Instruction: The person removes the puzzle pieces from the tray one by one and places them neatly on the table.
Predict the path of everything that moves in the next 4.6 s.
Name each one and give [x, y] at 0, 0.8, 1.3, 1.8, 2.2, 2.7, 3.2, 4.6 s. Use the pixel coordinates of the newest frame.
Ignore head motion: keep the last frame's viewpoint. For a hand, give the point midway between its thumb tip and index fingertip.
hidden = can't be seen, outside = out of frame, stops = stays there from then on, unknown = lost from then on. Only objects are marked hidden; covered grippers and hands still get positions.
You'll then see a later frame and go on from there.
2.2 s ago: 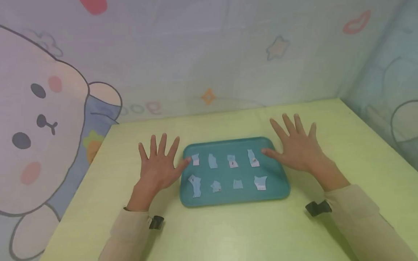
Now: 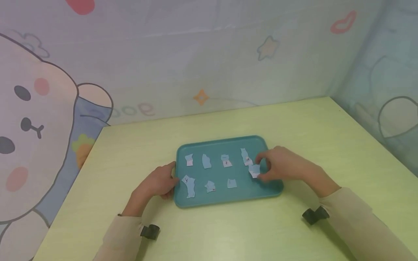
light blue puzzle piece with pink edge: [255, 171] [268, 151] [274, 147] [274, 143] [270, 142] stops
right hand: [254, 170] [266, 152] [271, 147] [270, 143] [267, 142] [266, 142] [255, 142] [230, 185]

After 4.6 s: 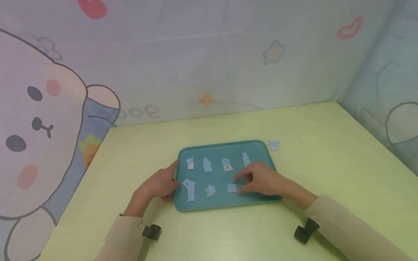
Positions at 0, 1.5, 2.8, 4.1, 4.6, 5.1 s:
small square light blue puzzle piece: [232, 188] [234, 180] [252, 157] [280, 141] [287, 140] [288, 142]
right hand: [234, 185] [236, 178] [253, 157] [279, 141] [284, 140] [286, 141]

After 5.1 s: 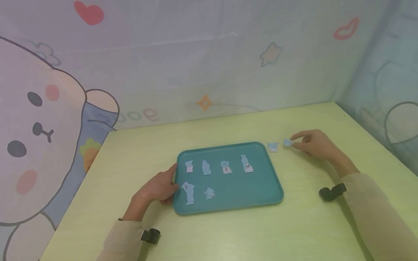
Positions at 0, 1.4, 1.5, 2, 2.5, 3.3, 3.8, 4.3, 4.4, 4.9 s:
right hand: [285, 142] [284, 144] [284, 143] [278, 138] [266, 139] [257, 145] [250, 149] [237, 156] [235, 158] [222, 170]

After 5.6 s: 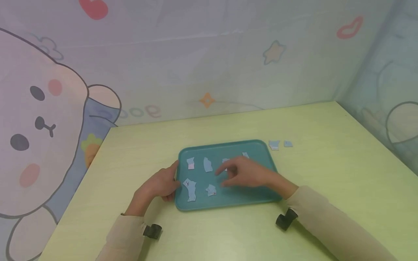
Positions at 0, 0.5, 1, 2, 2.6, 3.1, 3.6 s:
star-like light blue puzzle piece: [211, 190] [211, 190] [211, 190] [211, 190] [210, 193] [213, 188] [217, 178]
right hand: [217, 178] [216, 182] [214, 184] [211, 188] [211, 188] [212, 184] [216, 176]

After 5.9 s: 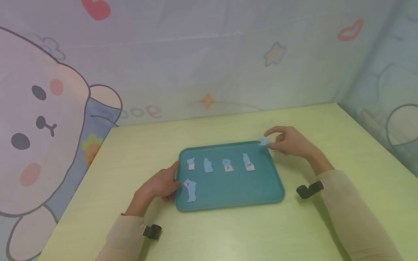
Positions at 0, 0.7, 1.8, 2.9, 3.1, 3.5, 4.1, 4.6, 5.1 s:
star-like light blue puzzle piece: [265, 142] [276, 138] [289, 141] [302, 142] [302, 143] [303, 144] stops
right hand: [261, 141] [272, 138] [284, 139] [296, 140] [297, 141] [297, 143] [297, 143] [297, 142] [292, 127]

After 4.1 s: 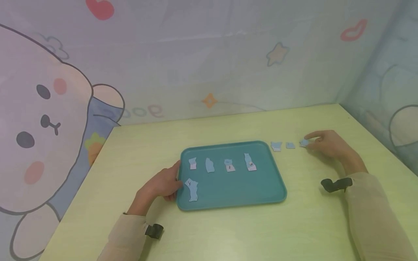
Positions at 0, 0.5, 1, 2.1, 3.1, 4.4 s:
right hand: [298, 142] [299, 140] [293, 126] [250, 132] [209, 156] [195, 183]

